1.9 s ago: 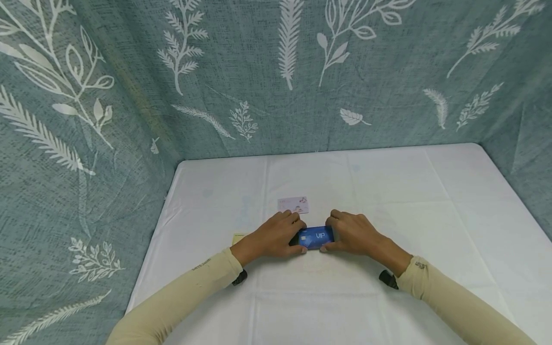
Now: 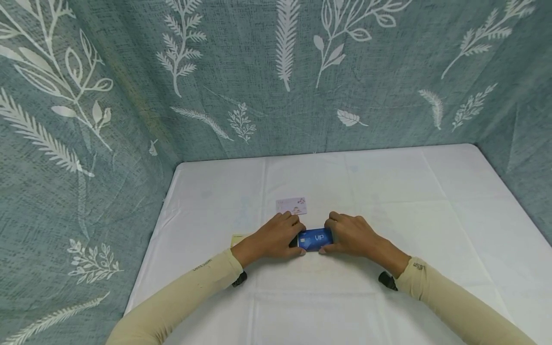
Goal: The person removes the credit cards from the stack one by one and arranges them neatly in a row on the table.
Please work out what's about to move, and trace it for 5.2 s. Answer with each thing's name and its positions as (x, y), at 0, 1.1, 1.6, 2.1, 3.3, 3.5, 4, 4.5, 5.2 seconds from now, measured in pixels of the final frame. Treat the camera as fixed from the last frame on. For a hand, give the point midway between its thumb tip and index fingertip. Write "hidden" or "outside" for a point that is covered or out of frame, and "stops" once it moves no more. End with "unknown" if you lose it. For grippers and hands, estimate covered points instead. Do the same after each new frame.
left hand: (294, 239) (293, 239) (292, 239) (293, 239) (294, 239) (293, 239) (289, 234) (282, 226) (275, 216)
right hand: (311, 239) (311, 239) (310, 240) (311, 240) (312, 240) (312, 240) (309, 230) (302, 222) (293, 211)

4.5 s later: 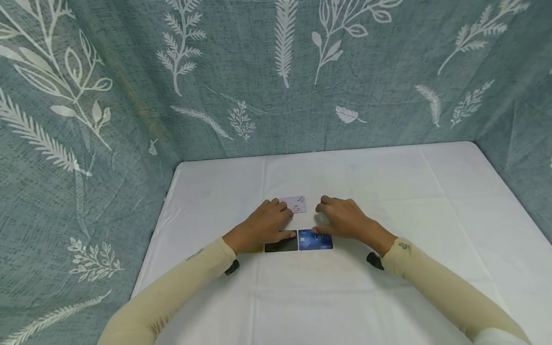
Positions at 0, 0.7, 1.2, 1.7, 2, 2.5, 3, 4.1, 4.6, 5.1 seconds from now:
left hand: (283, 224) (276, 215) (274, 210) stops
right hand: (303, 220) (293, 209) (292, 203) (290, 201) stops

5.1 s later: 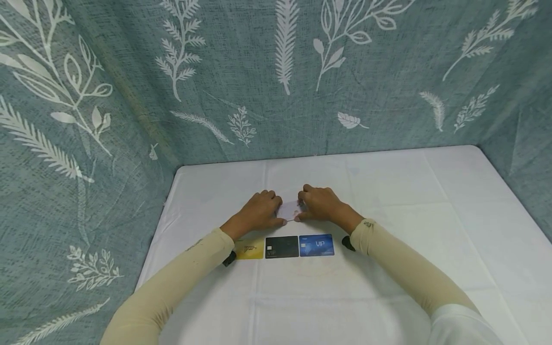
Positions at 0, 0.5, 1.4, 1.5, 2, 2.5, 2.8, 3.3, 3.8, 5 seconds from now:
lavender floral card: (291, 211) (292, 211) (295, 212) (295, 212) (296, 214) (296, 215) (297, 216) (300, 217) (303, 217) (307, 223)
left hand: (273, 213) (274, 213) (277, 213) (278, 213) (279, 215) (279, 216) (279, 217) (282, 218) (285, 219) (289, 224)
right hand: (287, 210) (288, 211) (291, 212) (292, 212) (293, 215) (293, 216) (294, 216) (297, 216) (300, 216) (305, 222)

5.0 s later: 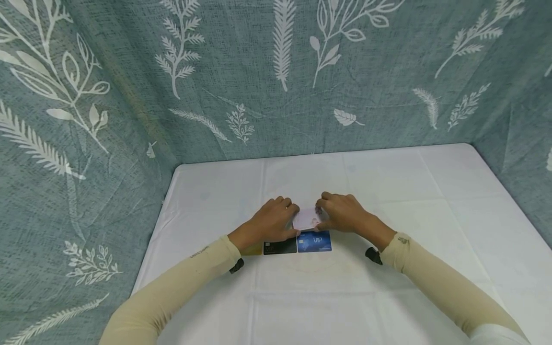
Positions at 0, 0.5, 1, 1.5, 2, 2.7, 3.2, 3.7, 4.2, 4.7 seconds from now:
lavender floral card: (306, 218) (309, 218) (312, 220) (313, 223) (316, 225) (321, 227) (323, 228) (326, 230) (329, 231) (332, 233)
left hand: (288, 220) (291, 220) (293, 222) (295, 224) (297, 227) (301, 229) (303, 230) (306, 230) (309, 232) (310, 233)
right hand: (304, 217) (307, 218) (309, 220) (311, 222) (313, 225) (319, 227) (321, 229) (324, 230) (326, 232) (328, 233)

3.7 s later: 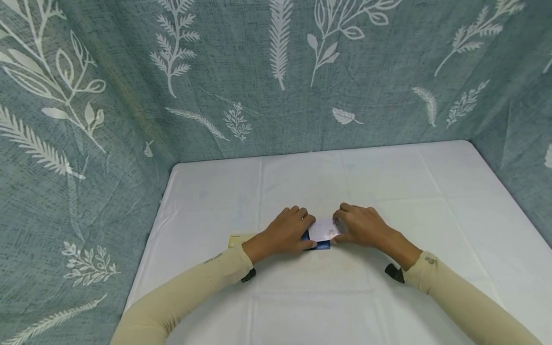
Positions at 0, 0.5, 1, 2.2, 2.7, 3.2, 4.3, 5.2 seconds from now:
lavender floral card: (323, 230) (327, 232) (329, 233) (338, 235) (340, 235) (343, 234) (350, 231) (349, 232)
left hand: (303, 230) (306, 232) (307, 233) (315, 234) (318, 234) (320, 233) (326, 231) (325, 232)
right hand: (321, 230) (323, 232) (325, 233) (334, 235) (337, 234) (340, 234) (345, 230) (345, 231)

